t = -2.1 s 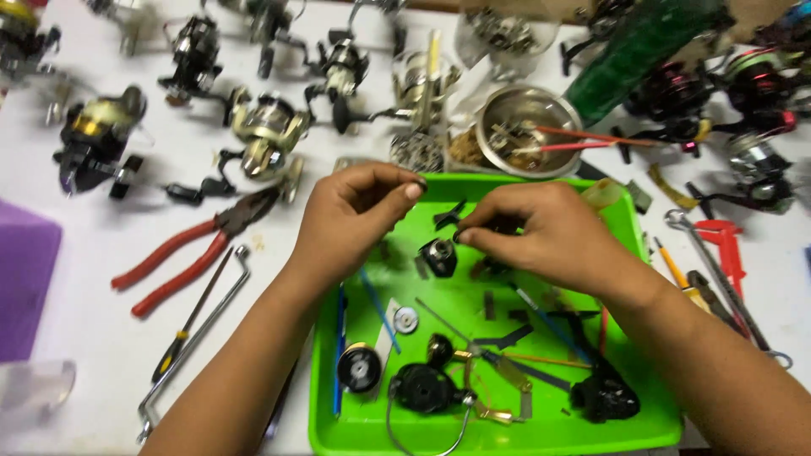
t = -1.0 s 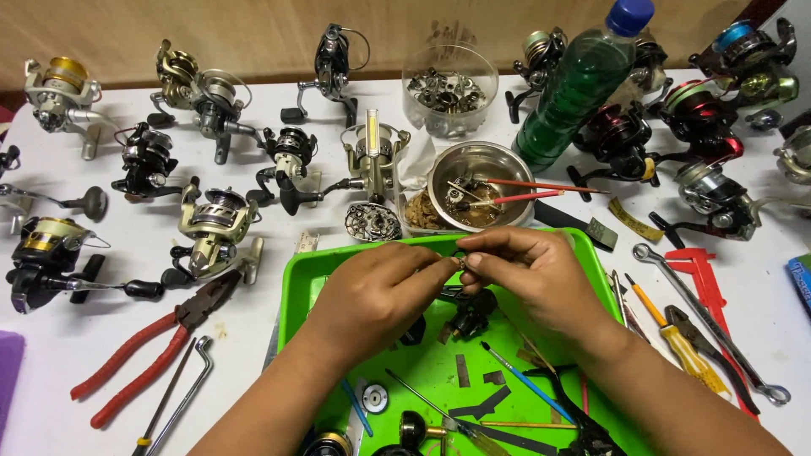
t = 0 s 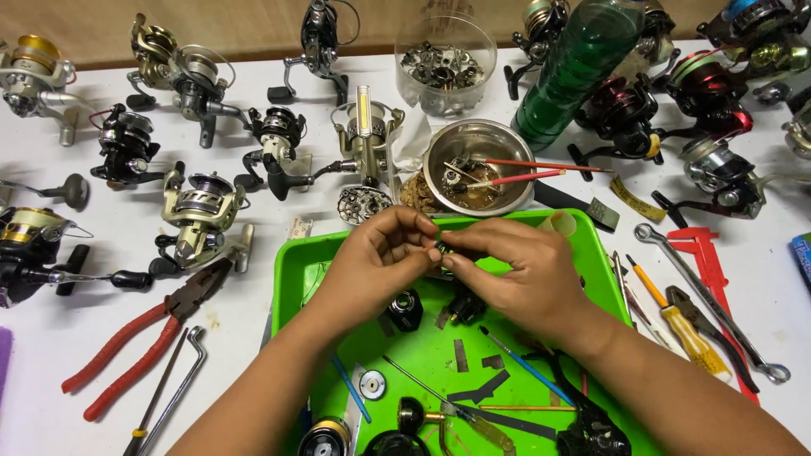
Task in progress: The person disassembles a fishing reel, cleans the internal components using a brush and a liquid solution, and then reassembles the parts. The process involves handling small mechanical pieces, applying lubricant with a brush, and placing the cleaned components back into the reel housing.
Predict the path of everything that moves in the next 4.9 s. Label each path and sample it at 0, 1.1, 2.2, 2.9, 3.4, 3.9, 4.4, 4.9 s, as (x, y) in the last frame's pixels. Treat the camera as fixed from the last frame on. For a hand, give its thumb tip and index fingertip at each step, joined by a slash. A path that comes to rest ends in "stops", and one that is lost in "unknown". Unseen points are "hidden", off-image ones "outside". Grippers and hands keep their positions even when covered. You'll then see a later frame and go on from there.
small black ring: (442, 248) (446, 250) (443, 268) hidden hidden (444, 262) (445, 246) (448, 253)
left hand: (435, 258)/(435, 230) (435, 256)/(442, 241) (435, 271)/(441, 268) (436, 278)/(443, 277) (439, 282)/(444, 281) (439, 267)/(442, 265) (440, 252)/(442, 248) (443, 261)/(441, 256)
right hand: (448, 254)/(442, 239) (459, 253)/(456, 243) (434, 271)/(433, 256) (437, 276)/(433, 262) (435, 282)/(442, 266) (436, 270)/(438, 253) (450, 255)/(446, 241) (457, 255)/(453, 247)

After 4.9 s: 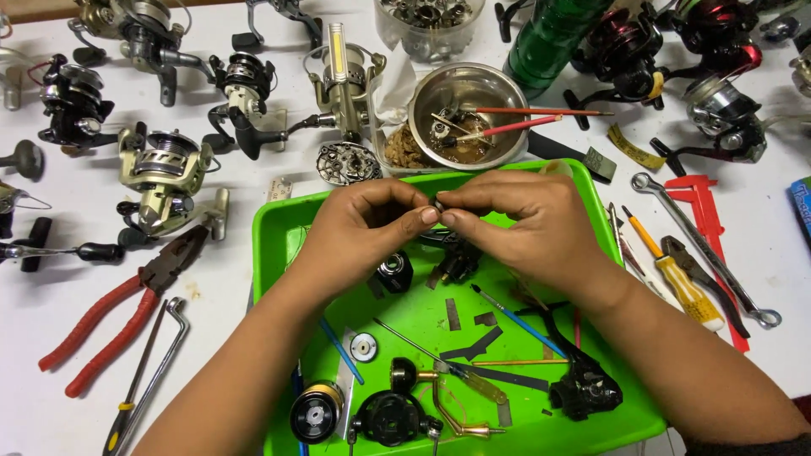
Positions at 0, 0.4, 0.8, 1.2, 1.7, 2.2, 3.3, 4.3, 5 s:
small black ring: (437, 208) (432, 201) (424, 197) (422, 203) (422, 201) (430, 202) (446, 228) stops
small metal bearing: (438, 206) (472, 235) (500, 259) stops
pink-handled paintbrush: (577, 329) (577, 329) (577, 329) (577, 329) (581, 298) (626, 286) (618, 220) (625, 211) (631, 211)
left hand: (433, 217)/(430, 212) (425, 204)/(418, 210) (418, 208)/(412, 204) (418, 208)/(407, 191) (418, 207)/(426, 186) (429, 224)/(434, 185) (446, 247)/(451, 217) stops
right hand: (447, 209)/(442, 200) (515, 222)/(513, 216) (526, 248)/(514, 237) (600, 280)/(590, 268) (584, 292)/(587, 303) (610, 280)/(600, 268) (594, 225)/(597, 219) (605, 216)/(619, 229) (614, 210)/(619, 211)

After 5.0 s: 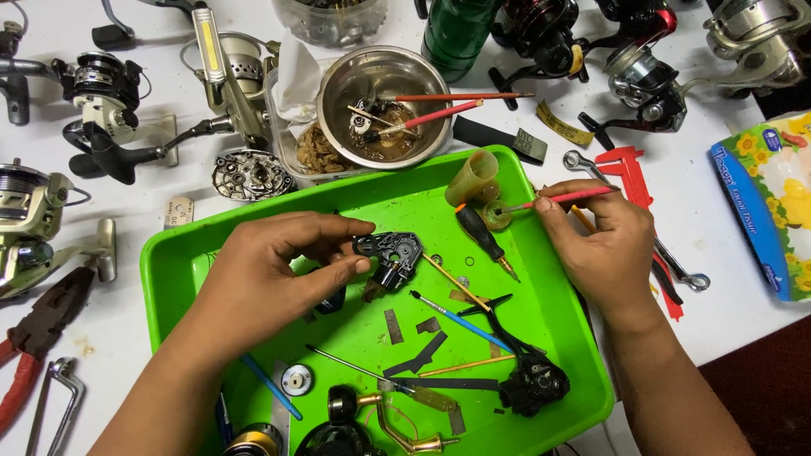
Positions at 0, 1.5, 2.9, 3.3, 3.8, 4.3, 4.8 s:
small black ring: (364, 244) (362, 254) (340, 230) stops
pink-handled paintbrush: (558, 199) (487, 246) (466, 216) (455, 225) (452, 225) (461, 221) (443, 251)
left hand: (365, 268)/(370, 233) (366, 276)/(359, 250) (345, 264)/(338, 219) (345, 263)/(338, 219) (346, 259)/(342, 217) (343, 260)/(331, 222) (348, 260)/(339, 221)
right hand: (543, 197)/(547, 198) (461, 248)/(454, 240) (452, 219)/(461, 207) (437, 235)/(442, 221) (433, 231)/(438, 220) (444, 226)/(452, 212) (422, 253)/(422, 241)

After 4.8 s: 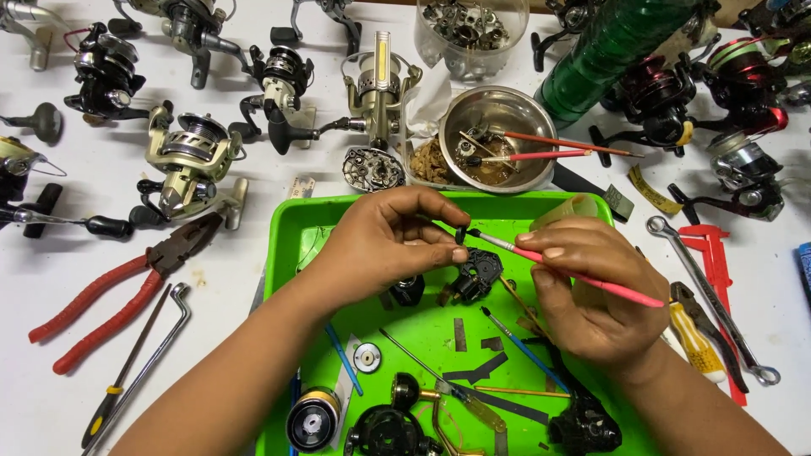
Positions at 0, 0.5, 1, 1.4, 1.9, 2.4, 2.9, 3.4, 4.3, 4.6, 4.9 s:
pink-handled paintbrush: (566, 269) (559, 275) (557, 283) (553, 282) (557, 282) (554, 284) (563, 279) (621, 270) (560, 273) stops
left hand: (461, 259)/(458, 225) (455, 237)/(462, 222) (458, 245)/(461, 224) (457, 249)/(461, 222) (456, 253)/(462, 222) (455, 256)/(462, 223) (456, 258)/(466, 221) (455, 242)/(467, 213) (454, 240)/(465, 214) (453, 244)/(462, 213) (454, 248)/(463, 211)
right hand: (541, 267)/(550, 256) (535, 272)/(547, 266) (533, 284)/(535, 273) (528, 280)/(530, 273) (531, 280)/(534, 272) (528, 281)/(530, 274) (532, 280)/(542, 271) (597, 270)/(629, 266) (543, 271)/(551, 269) (535, 269)/(539, 268) (536, 275)/(539, 272)

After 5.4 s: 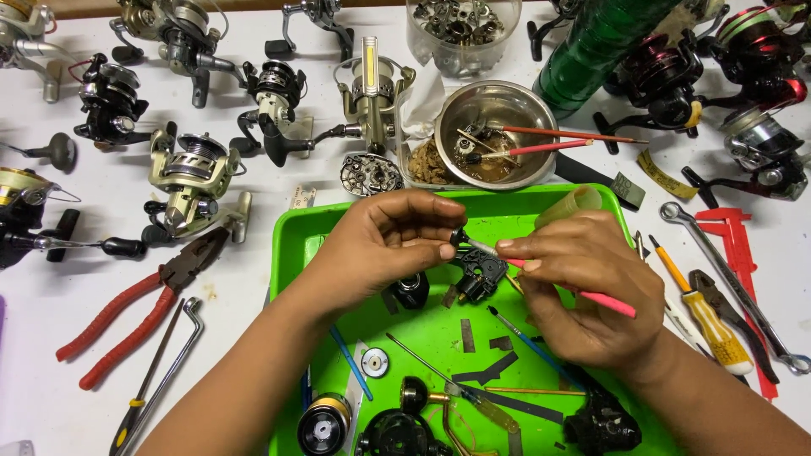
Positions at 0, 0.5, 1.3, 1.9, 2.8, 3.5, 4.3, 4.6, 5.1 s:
pink-handled paintbrush: (547, 275) (555, 270) (576, 274) (562, 276) (560, 271) stops
right hand: (526, 275)/(527, 270) (530, 269)/(540, 263) (549, 272)/(564, 267) (538, 276)/(551, 268) (535, 270)/(548, 263) (527, 270)/(540, 261) (528, 272)/(538, 264) (525, 275)/(535, 267) (528, 271)/(542, 264)

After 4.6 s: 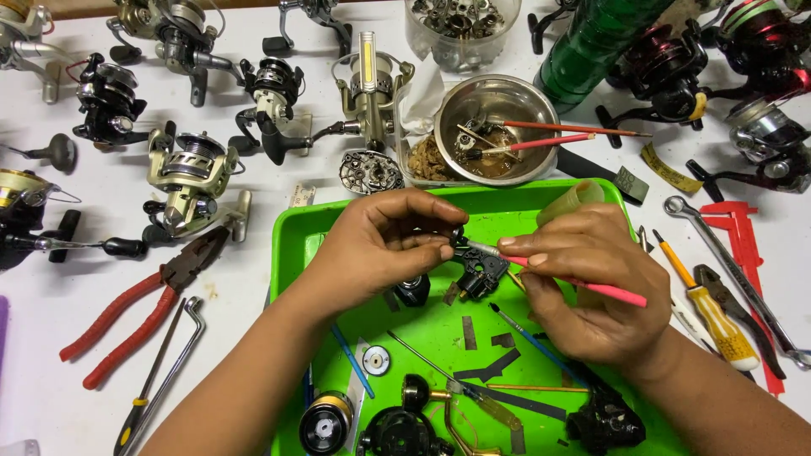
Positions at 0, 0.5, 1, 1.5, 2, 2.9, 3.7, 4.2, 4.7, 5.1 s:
pink-handled paintbrush: (553, 271) (556, 268) (571, 268) (569, 268) (567, 266) (554, 269) (554, 272) (568, 271) (585, 269) (572, 280)
right hand: (525, 272)/(535, 264) (527, 268)/(542, 260) (545, 267)/(559, 260) (545, 267)/(559, 258) (542, 264)/(555, 257) (527, 267)/(540, 262) (528, 272)/(536, 265) (540, 272)/(556, 265) (555, 271)/(573, 263) (544, 272)/(556, 269)

